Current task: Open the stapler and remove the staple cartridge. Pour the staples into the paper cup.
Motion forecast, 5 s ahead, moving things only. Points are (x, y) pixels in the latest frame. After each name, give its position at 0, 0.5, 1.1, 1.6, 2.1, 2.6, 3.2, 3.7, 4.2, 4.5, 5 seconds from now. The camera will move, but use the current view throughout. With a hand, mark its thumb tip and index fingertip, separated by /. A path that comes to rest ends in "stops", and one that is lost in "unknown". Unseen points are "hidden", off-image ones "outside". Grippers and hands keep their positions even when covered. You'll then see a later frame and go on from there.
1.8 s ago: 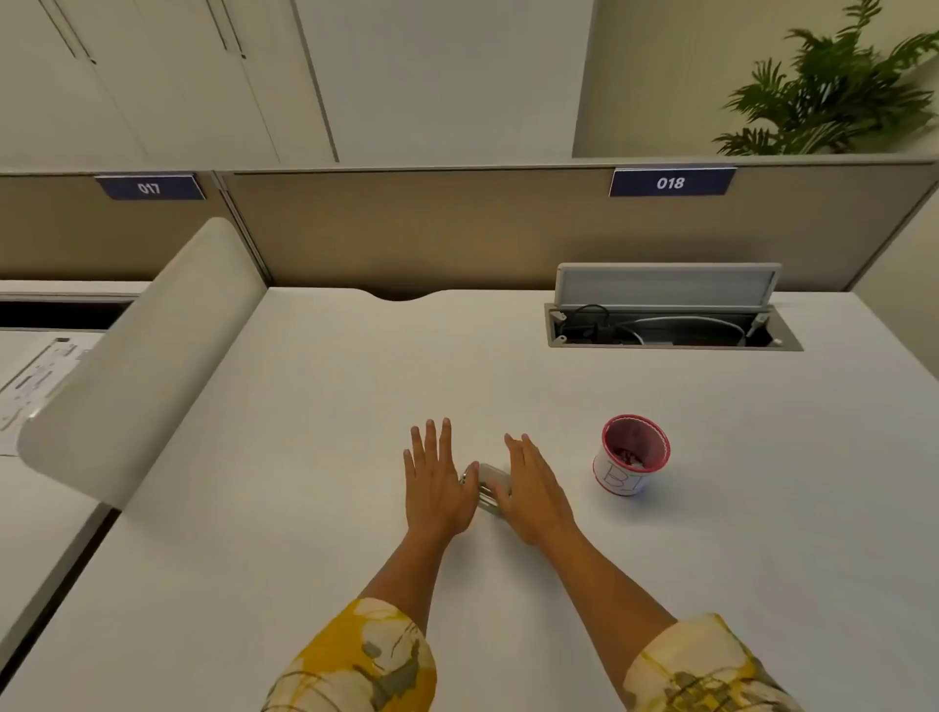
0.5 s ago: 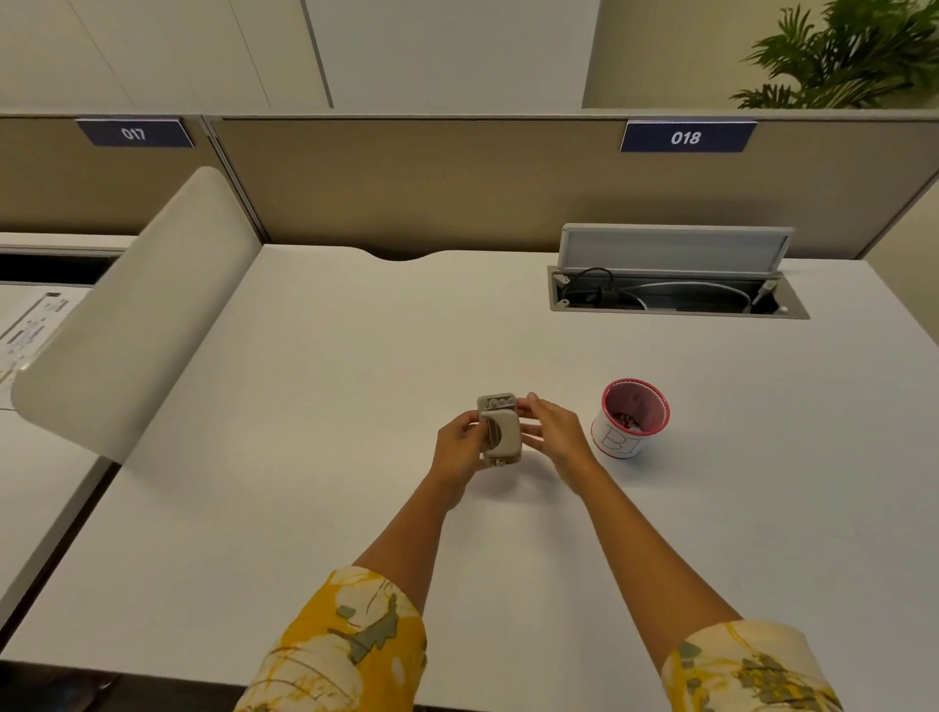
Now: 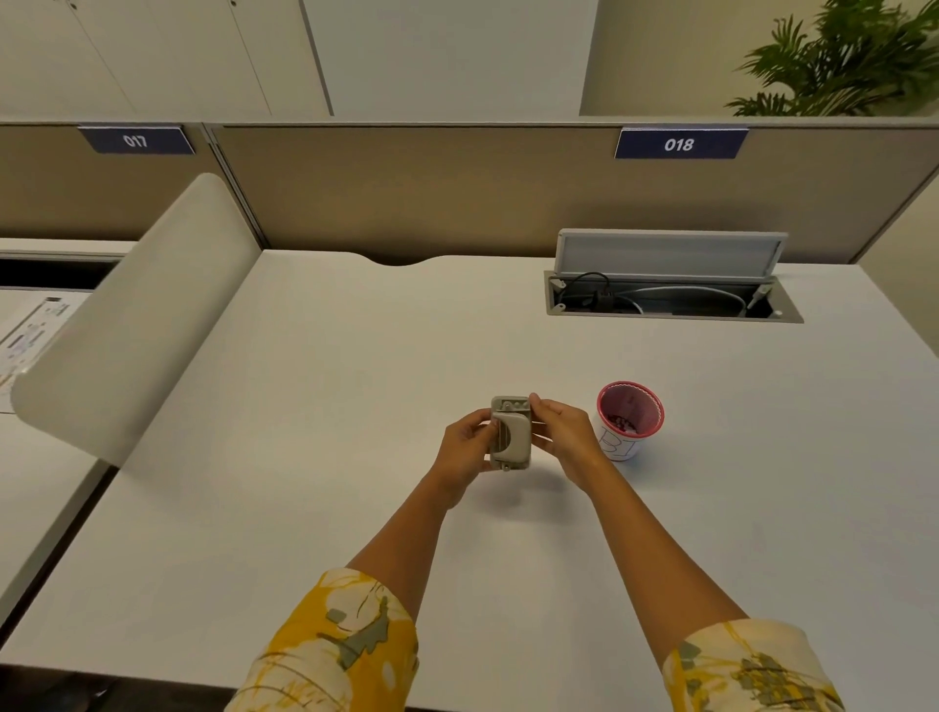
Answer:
grey hole-punch-style stapler: (511, 432) (519, 431) (503, 427) (507, 430) (522, 407) (530, 402) (529, 399) (540, 386) (555, 429) (556, 461) (546, 455)
translucent plastic cartridge tray: hidden hidden hidden hidden hidden hidden hidden (517, 408) (497, 408) (481, 412) (491, 417)
small white paper bits: hidden hidden hidden hidden hidden hidden hidden (516, 417) (494, 414) (478, 418) (489, 421)
left hand: (496, 423)/(507, 412) (503, 417)/(514, 409) (468, 399)/(498, 407) (470, 399)/(500, 411) (491, 403)/(516, 405) (512, 407)/(528, 398) (512, 411)/(527, 399) (499, 412)/(516, 403) (479, 417)/(494, 406) (469, 423)/(481, 412) (473, 428)/(487, 415)
right hand: (533, 396)/(519, 403) (544, 396)/(532, 402) (507, 414)/(513, 413) (510, 415)/(517, 413) (528, 388)/(536, 395) (537, 378)/(542, 387) (538, 373)/(543, 386) (554, 376)/(547, 382) (556, 442)/(540, 429) (552, 435)/(533, 449) (535, 458)/(545, 444)

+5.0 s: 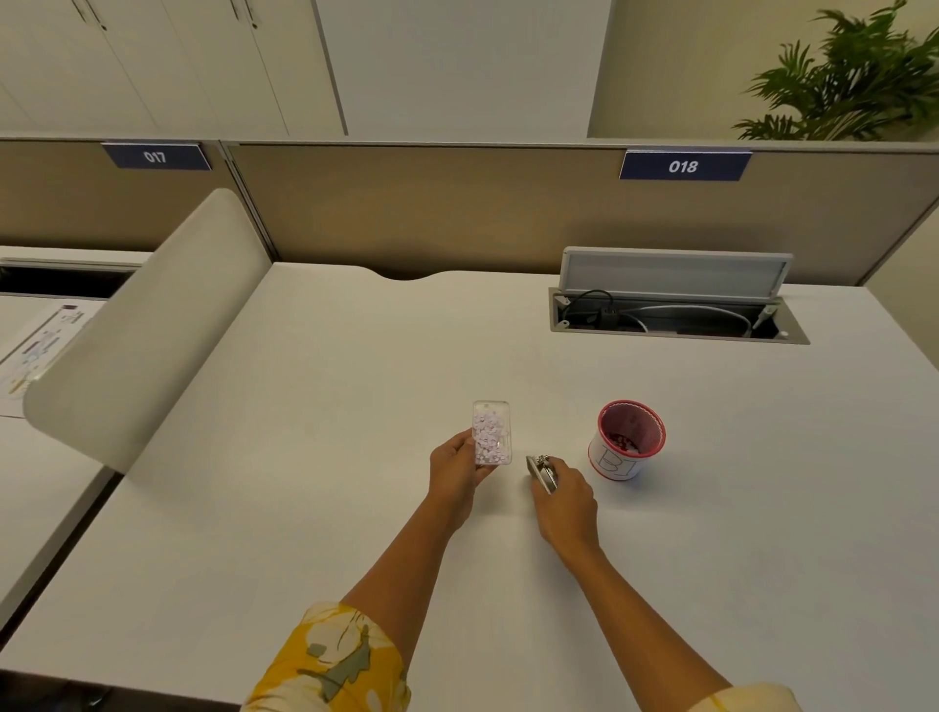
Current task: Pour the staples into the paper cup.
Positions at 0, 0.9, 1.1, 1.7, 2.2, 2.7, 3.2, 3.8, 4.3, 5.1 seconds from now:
grey hole-punch-style stapler: (543, 474) (580, 505) stops
translucent plastic cartridge tray: (491, 433) (520, 433) (530, 434) (604, 418) (650, 421) (641, 425) (634, 424) (632, 439) (635, 439) (579, 437)
small white paper bits: (489, 437) (517, 437) (527, 438) (601, 422) (639, 431) (634, 439) hidden hidden hidden hidden
left hand: (473, 444)/(487, 431) (495, 436)/(513, 432) (505, 434)/(522, 432) (548, 426)/(557, 425) (601, 452)/(603, 409) (616, 471)/(614, 427) (616, 471)/(613, 428) (617, 467)/(615, 429) (616, 470)/(614, 429) (588, 437)/(580, 436)
right hand: (535, 476)/(545, 461) (559, 407)/(548, 413) (565, 409)/(556, 416) (648, 405)/(646, 406) (692, 413)/(690, 409) (667, 424)/(673, 412) (656, 438)/(659, 424) (657, 446)/(665, 432) (661, 443)/(669, 429) (611, 423)/(609, 416)

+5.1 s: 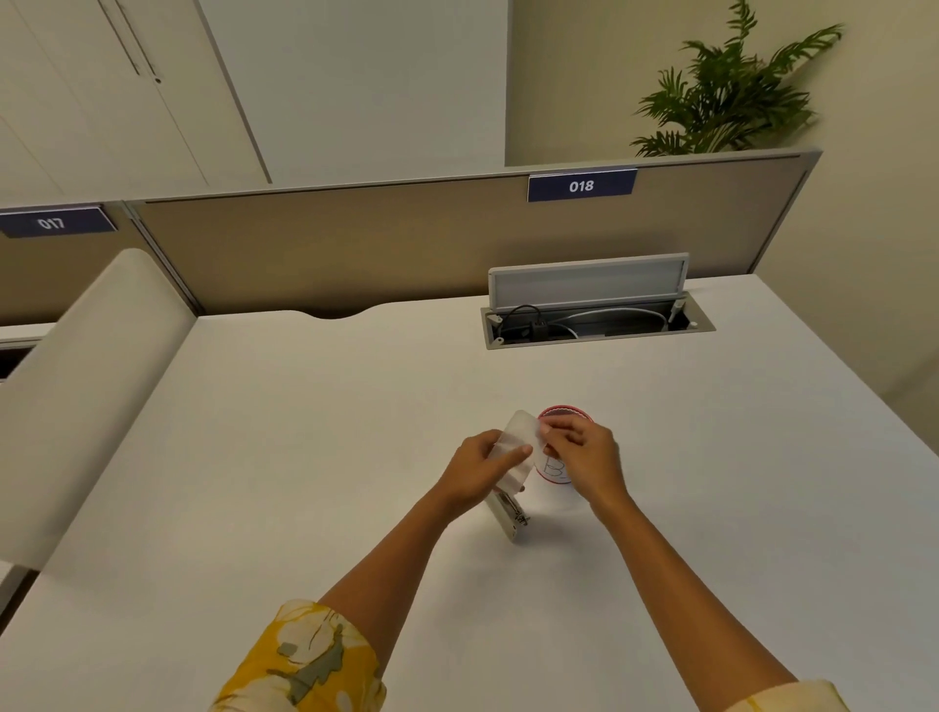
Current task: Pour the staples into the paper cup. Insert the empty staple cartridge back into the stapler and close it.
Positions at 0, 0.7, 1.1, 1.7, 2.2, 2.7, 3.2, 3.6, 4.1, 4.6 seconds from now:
grey hole-punch-style stapler: (508, 512) (488, 496) (480, 498) (434, 493) (434, 498) (442, 495) (447, 496) (442, 502) (448, 501) (443, 488)
translucent plastic cartridge tray: (516, 448) (433, 495) (434, 509) (446, 514) (444, 509) hidden hidden hidden hidden hidden
left hand: (523, 446)/(519, 447) (441, 482)/(436, 467) (421, 477)/(433, 478) (417, 477)/(461, 475) (422, 477)/(465, 469) (449, 465)/(474, 462) (447, 469)/(472, 465) (454, 471)/(474, 472) (457, 465)/(470, 465) (435, 460)/(450, 455)
right hand: (543, 429)/(541, 423) (481, 515)/(507, 474) (489, 482)/(500, 481) (438, 477)/(458, 459) (445, 479)/(456, 464) (454, 480)/(464, 466) (455, 483)/(465, 466) (452, 503)/(455, 487) (450, 504)/(465, 491) (491, 473)/(484, 467)

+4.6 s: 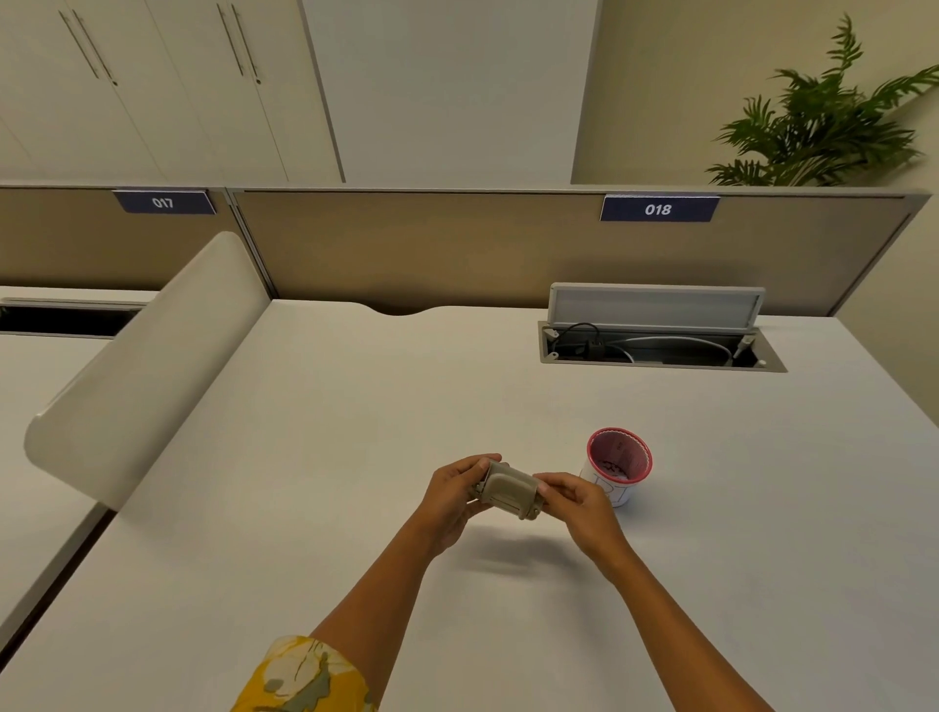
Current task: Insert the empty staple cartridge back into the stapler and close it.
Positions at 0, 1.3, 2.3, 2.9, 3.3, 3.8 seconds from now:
grey hole-punch-style stapler: (509, 490) (507, 509) (501, 476) (495, 431) (485, 405) (491, 367)
left hand: (485, 464)/(501, 461) (505, 498)/(516, 497) (496, 475)/(502, 455) (470, 439)/(478, 428) (463, 400)/(459, 396) (470, 372)/(480, 356)
right hand: (540, 486)/(533, 478) (533, 499)/(527, 483) (514, 480)/(516, 474) (489, 447)/(508, 425) (488, 415)/(511, 389) (500, 376)/(513, 362)

